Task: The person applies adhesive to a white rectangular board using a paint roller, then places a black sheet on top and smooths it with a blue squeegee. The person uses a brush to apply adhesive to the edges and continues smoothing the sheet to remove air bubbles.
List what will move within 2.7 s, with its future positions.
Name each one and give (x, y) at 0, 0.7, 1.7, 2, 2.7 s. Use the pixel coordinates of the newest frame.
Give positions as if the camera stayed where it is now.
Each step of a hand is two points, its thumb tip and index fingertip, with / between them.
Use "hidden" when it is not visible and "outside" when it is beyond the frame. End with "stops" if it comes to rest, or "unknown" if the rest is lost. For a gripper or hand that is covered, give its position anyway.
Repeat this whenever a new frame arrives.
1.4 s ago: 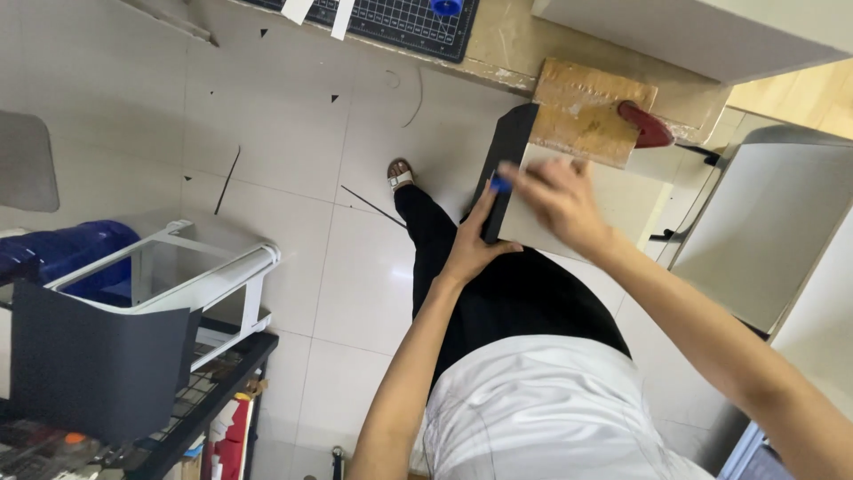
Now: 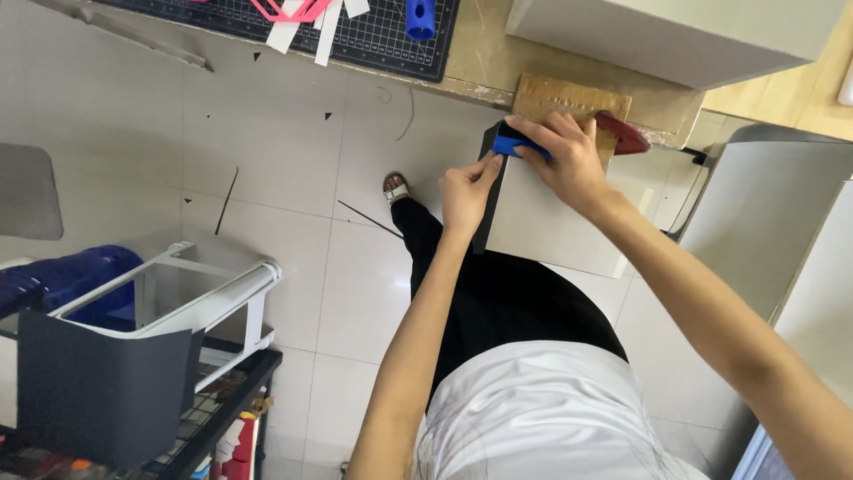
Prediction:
blue squeegee: (517, 143) (538, 160) (481, 236) (482, 237) (526, 217)
left hand: (500, 158)/(499, 151) (499, 152)/(496, 150) (448, 170)/(495, 154) (448, 172)/(496, 155) (475, 255)/(454, 240)
right hand: (517, 149)/(511, 124) (532, 163)/(535, 131) (498, 228)/(485, 221) (498, 231)/(483, 221) (533, 223)/(526, 199)

